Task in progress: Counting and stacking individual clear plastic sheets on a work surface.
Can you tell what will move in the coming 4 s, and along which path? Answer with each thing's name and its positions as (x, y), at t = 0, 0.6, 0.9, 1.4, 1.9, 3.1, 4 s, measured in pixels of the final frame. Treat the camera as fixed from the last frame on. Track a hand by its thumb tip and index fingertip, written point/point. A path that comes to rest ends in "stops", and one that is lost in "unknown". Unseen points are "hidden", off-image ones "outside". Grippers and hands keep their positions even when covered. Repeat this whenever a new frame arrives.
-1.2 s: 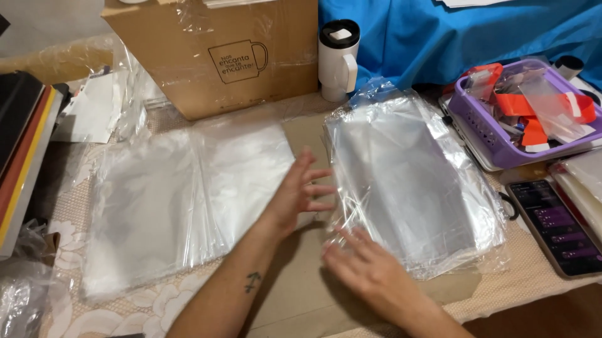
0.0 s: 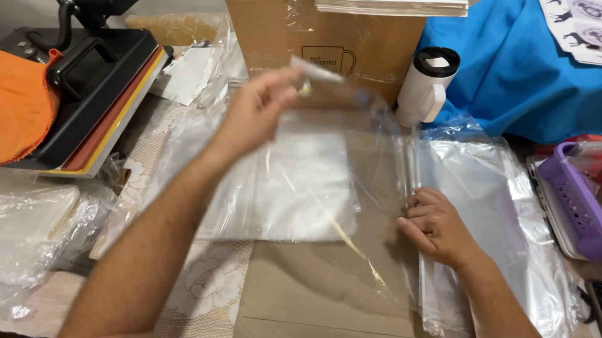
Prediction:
clear plastic sheet: (339, 178) (252, 172) (253, 181) stops
left hand: (285, 94)/(293, 83) (162, 137)/(169, 131) (168, 151)/(170, 149) (266, 226)/(268, 181) (397, 298)/(420, 248) (444, 219)/(428, 207) (397, 205)/(383, 195)
right hand: (397, 223)/(417, 241) (407, 219)/(425, 240) (400, 222)/(413, 244) (394, 224)/(399, 237) (469, 284)/(534, 293) (437, 277)/(444, 256) (416, 222)/(462, 189)

